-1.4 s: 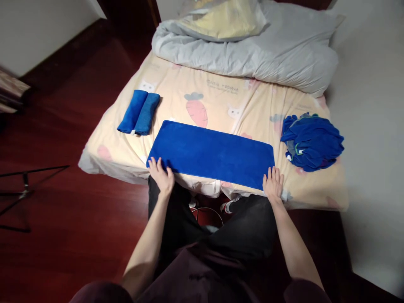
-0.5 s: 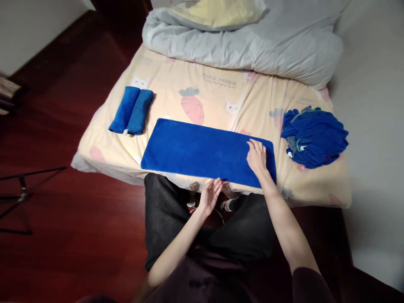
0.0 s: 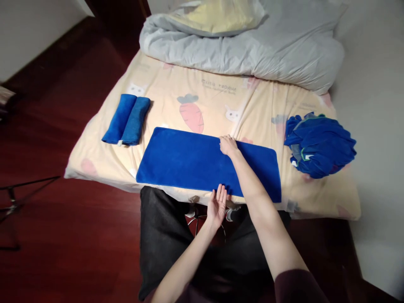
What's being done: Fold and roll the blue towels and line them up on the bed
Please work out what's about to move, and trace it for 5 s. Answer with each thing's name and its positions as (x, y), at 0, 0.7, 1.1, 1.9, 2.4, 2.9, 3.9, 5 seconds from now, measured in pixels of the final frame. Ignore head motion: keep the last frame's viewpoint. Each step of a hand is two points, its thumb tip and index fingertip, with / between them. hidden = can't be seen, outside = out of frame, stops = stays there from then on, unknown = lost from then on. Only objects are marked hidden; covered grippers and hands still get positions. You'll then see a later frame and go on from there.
blue towel: (211, 163) (211, 163) (211, 162) (212, 163) (214, 159) (226, 150) (239, 204) (218, 158)
left hand: (214, 191)/(218, 185) (214, 192)/(215, 187) (213, 194)/(214, 188) (213, 197)/(213, 190) (190, 187)/(192, 186) (123, 75)/(121, 91) (106, 122)/(112, 127) (190, 179)/(187, 181)
right hand: (222, 143)/(218, 141) (215, 138)/(215, 138) (217, 135)/(217, 134) (218, 131)/(216, 130) (229, 110)/(229, 111) (325, 113)/(318, 95) outside/(367, 171) (240, 187)/(248, 184)

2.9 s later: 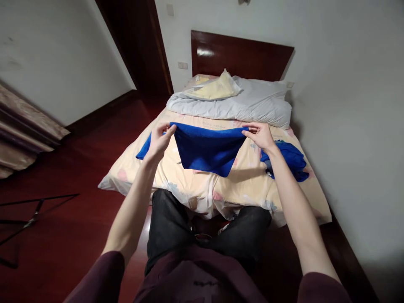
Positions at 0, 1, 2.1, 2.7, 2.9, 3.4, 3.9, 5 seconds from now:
blue towel: (209, 147) (212, 163) (211, 167) (211, 168) (211, 168) (211, 171) (211, 171) (211, 174)
left hand: (177, 122)/(173, 126) (175, 132)/(171, 135) (191, 181)/(188, 184) stops
right hand: (240, 131)/(241, 126) (258, 154)/(260, 150) (226, 186)/(233, 186) (229, 187)/(236, 189) (229, 189)/(235, 189) (230, 191)/(235, 191) (229, 196)/(234, 194) (226, 155)/(228, 157)

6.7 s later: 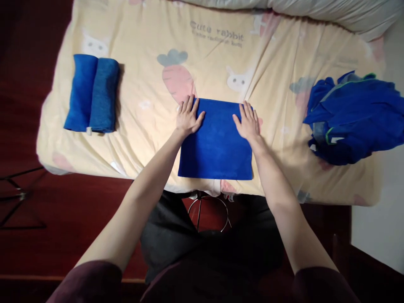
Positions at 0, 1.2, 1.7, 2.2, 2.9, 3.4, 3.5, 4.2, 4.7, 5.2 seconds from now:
blue towel: (217, 140) (217, 148) (218, 148) (216, 148) (217, 150) (216, 148) (217, 153) (216, 149) stops
left hand: (206, 114)/(199, 100) (189, 185)/(184, 167) (178, 180)/(181, 170) (179, 180)/(183, 170) (181, 174)/(182, 170) (180, 166)/(182, 163) stops
right hand: (233, 119)/(237, 106) (236, 182)/(241, 168) (250, 183)/(252, 172) (247, 183)/(249, 172) (247, 182)/(243, 177) (248, 176)/(247, 174) (250, 177)/(250, 178) (251, 172)/(247, 171) stops

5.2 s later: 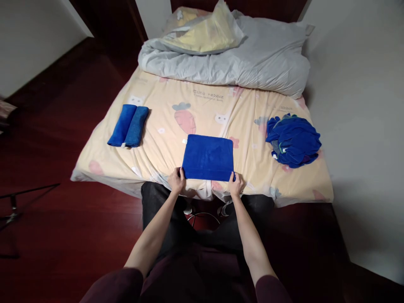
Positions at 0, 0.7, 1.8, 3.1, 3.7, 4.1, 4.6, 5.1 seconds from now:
left hand: (181, 168)/(182, 170) (182, 167)/(182, 167) (197, 178)/(201, 173) (188, 174)/(190, 169) (184, 167)/(182, 173) (184, 166)/(181, 174) (183, 165)/(183, 170) (184, 165)/(183, 169)
right hand: (233, 172)/(232, 173) (233, 171)/(233, 173) (221, 180)/(216, 175) (227, 177)/(226, 173) (230, 173)/(233, 179) (231, 171)/(230, 175) stops

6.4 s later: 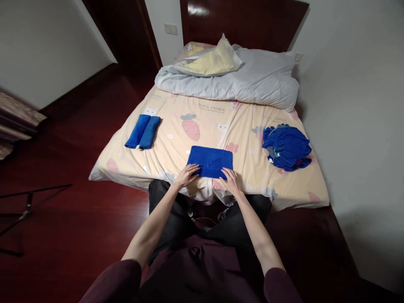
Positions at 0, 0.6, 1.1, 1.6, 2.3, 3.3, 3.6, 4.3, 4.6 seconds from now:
left hand: (199, 175)/(201, 169) (186, 173)/(191, 164) (186, 173)/(190, 164) (187, 169)/(190, 165) (185, 167)/(186, 169) (184, 168)/(185, 173) (186, 168)/(186, 172) (195, 172)/(197, 166) (194, 175)/(200, 166)
right hand: (222, 177)/(221, 170) (233, 178)/(228, 170) (233, 177)/(229, 170) (234, 177)/(229, 171) (233, 173)/(233, 170) (233, 172)/(233, 171) (233, 172)/(232, 170) (227, 175)/(224, 169) (227, 176)/(221, 168)

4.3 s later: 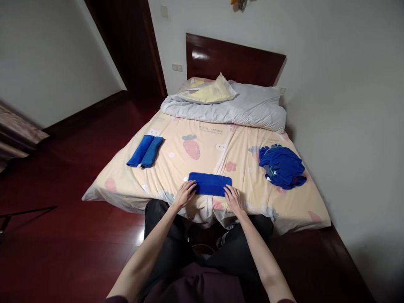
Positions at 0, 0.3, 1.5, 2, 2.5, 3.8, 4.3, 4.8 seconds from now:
blue towel: (210, 184) (211, 183) (210, 184) (209, 188) (209, 188) (210, 187) (213, 183) (217, 173)
left hand: (194, 191)/(197, 185) (193, 194)/(200, 185) (188, 184)/(188, 182) stops
right hand: (227, 194)/(223, 188) (227, 195)/(221, 187) (230, 190)/(231, 187) (231, 189)/(231, 185) (231, 188)/(231, 186) (230, 193)/(228, 189) (214, 187)/(221, 167) (208, 164)/(217, 156)

